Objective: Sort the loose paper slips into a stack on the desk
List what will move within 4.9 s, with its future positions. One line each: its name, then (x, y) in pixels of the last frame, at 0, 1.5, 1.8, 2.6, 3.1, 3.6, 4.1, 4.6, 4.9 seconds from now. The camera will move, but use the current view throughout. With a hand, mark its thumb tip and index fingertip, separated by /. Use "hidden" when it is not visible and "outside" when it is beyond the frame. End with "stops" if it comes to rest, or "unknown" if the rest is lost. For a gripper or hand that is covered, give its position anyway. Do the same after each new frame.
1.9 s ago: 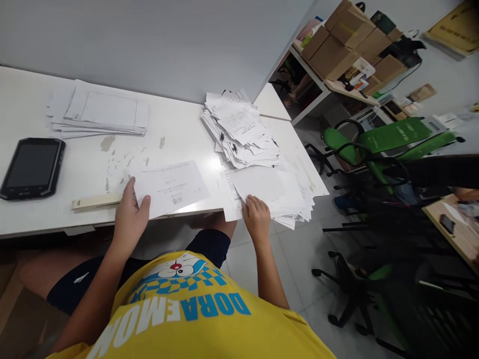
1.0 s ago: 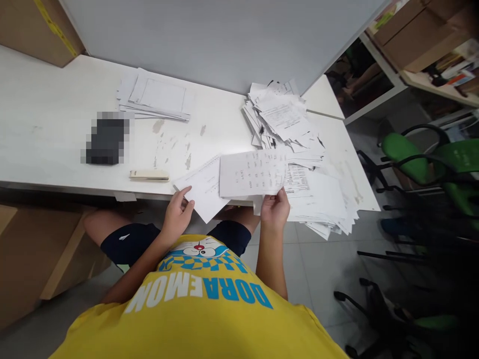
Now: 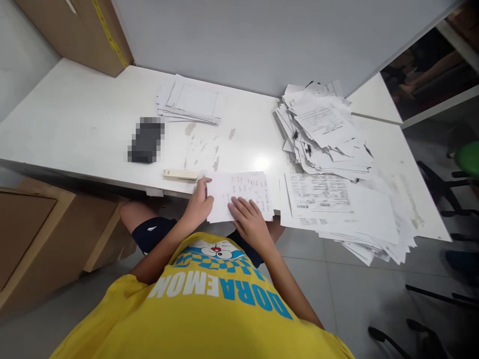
white slip with columns of short text: (238, 194) (228, 201) (227, 201) (205, 72) (198, 92) stops
printed form slips: (326, 121) (326, 121) (326, 121) (326, 121) (326, 121) (339, 115) (345, 117) (344, 126) (342, 123)
left hand: (207, 196)/(211, 179) (187, 188)/(195, 176) (187, 181)/(198, 176) (186, 185)/(193, 173) (185, 180)/(189, 169) (186, 179)/(189, 170) (185, 178)/(188, 167) stops
right hand: (235, 220)/(226, 203) (253, 199)/(261, 185) (252, 199)/(259, 185) (232, 79)/(241, 67) (255, 89)/(263, 85) (309, 133)/(325, 129) (333, 135)/(324, 140) (324, 140)/(322, 140) (322, 140)/(324, 137)

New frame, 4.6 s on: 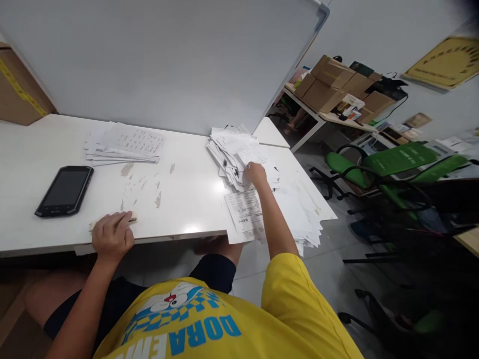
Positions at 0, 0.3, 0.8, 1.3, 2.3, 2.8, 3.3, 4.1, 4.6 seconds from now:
printed form slips: (251, 160) (249, 157) (248, 158) (240, 167) (183, 240) (171, 232) (185, 226) (192, 217) (172, 235)
cream stapler: (113, 221) (112, 222) (108, 225) (102, 233) (102, 233) (102, 233) (102, 233) (102, 233) (107, 231)
left hand: (127, 227)/(132, 213) (126, 229)/(132, 213) (128, 228)/(134, 213) (172, 255)/(177, 240) (158, 246)/(157, 248) (163, 195)/(165, 198) (167, 194)/(167, 191) (154, 205)/(158, 188) (128, 237)/(136, 215)
right hand: (248, 169)/(247, 168) (247, 169)/(248, 167) (249, 168)/(247, 167) (243, 186)/(243, 188) (209, 242)/(211, 225) (201, 266)/(202, 261) (194, 247)/(196, 243) (217, 223)/(217, 215) (198, 234)/(199, 227)

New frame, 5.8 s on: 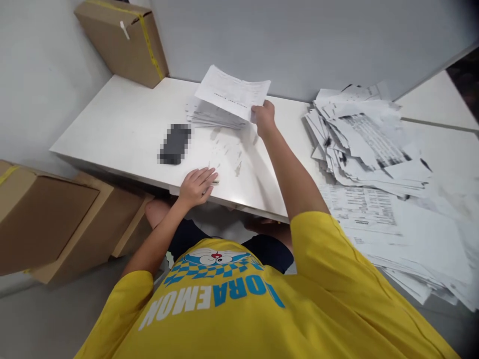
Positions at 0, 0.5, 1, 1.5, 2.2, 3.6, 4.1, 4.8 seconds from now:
printed form slips: (232, 95) (226, 102) stops
slips with a dense table and logo: (361, 212) (361, 212) (352, 212) (359, 208) (277, 212) (256, 209) (258, 202) (249, 196)
left hand: (212, 188)/(217, 173) (210, 185)/(213, 168) (254, 233)/(273, 232) (252, 234)/(269, 232) (248, 196)/(261, 198) (232, 208)/(231, 203) (222, 198)/(217, 190) (219, 187)/(219, 177)
right hand: (253, 103)/(252, 102) (343, 148)/(341, 140) (333, 238)/(354, 222) (357, 232)/(344, 219) (261, 239)/(260, 226) (284, 230)/(281, 225) (282, 224)/(285, 217) (274, 215)/(275, 208)

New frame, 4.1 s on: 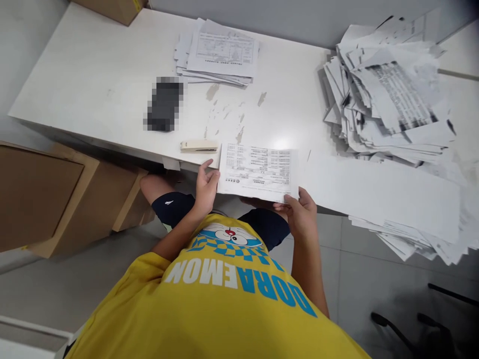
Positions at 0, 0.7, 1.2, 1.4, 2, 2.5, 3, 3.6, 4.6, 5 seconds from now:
slips with a dense table and logo: (258, 173) (248, 166) (257, 155) (270, 89) (227, 44) stops
text slips with black smudged edges: (400, 96) (400, 96) (400, 96) (400, 96) (400, 96) (400, 96) (392, 76) (423, 51) (362, 75) (256, 152)
left hand: (219, 170)/(213, 162) (215, 157)/(214, 146) (217, 163)/(212, 150) (215, 166)/(212, 153) (214, 164)/(208, 150) (210, 160)/(205, 144) (211, 160)/(205, 144) (211, 160)/(206, 145) (214, 159)/(206, 149) (213, 166)/(211, 159)
right hand: (283, 195)/(285, 188) (275, 186)/(275, 179) (291, 170)/(294, 160) (320, 100)/(326, 86) (281, 64)/(288, 66) (423, 117)/(425, 114) (384, 106)/(372, 108) (424, 91)/(409, 89) (365, 63)/(352, 72) (243, 168)/(247, 172)

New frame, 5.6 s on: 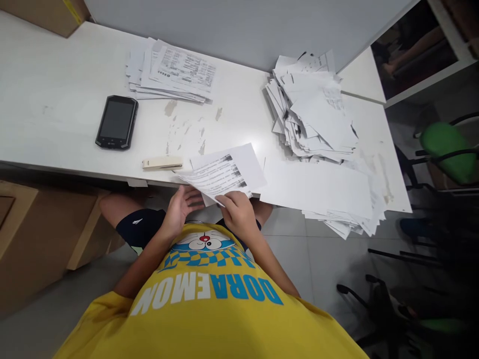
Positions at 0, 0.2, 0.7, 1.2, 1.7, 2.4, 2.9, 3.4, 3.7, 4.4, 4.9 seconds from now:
text slips with black smudged edges: (219, 176) (229, 182) (236, 173) (232, 179) (221, 184) (219, 190) (228, 188) (241, 172) (241, 173) (218, 184) (215, 184)
left hand: (183, 185)/(196, 188) (202, 191)/(196, 186) (213, 196)/(209, 195) (210, 197)/(207, 204) (198, 196)/(200, 193) (196, 196)/(192, 190) (184, 194)/(182, 189) (207, 164)/(194, 153) (200, 168)/(188, 155) (168, 175)/(175, 161) (168, 177)/(171, 163)
right hand: (226, 205)/(213, 200) (242, 201)/(229, 192) (241, 195)/(229, 183) (255, 192)/(252, 179) (250, 190)/(244, 183) (250, 205)/(245, 205) (251, 204)/(250, 190) (266, 176)/(266, 170) (267, 176)/(268, 166) (244, 186)/(240, 182) (242, 183)/(239, 181)

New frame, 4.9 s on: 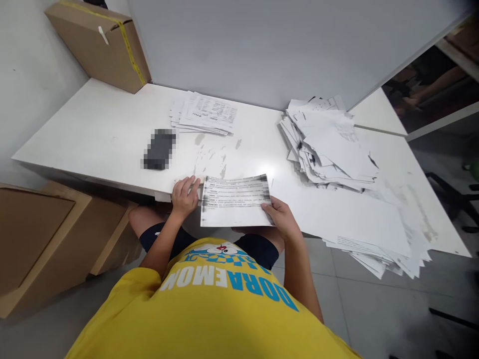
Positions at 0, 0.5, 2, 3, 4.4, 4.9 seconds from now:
text slips with black smudged edges: (236, 200) (237, 200) (236, 203) (248, 198) (212, 108) (212, 108)
blank white slip: (312, 209) (312, 209) (312, 209) (312, 209) (288, 200) (272, 199)
left hand: (195, 191)/(198, 180) (196, 191)/(198, 179) (197, 191)/(199, 182) (201, 191)/(197, 182) (198, 207)/(199, 190) (249, 211)/(267, 205)
right hand: (261, 202)/(258, 200) (261, 203)/(257, 201) (262, 205)/(259, 202) (277, 204)/(275, 203) (311, 229)/(302, 212) (305, 227)/(300, 207)

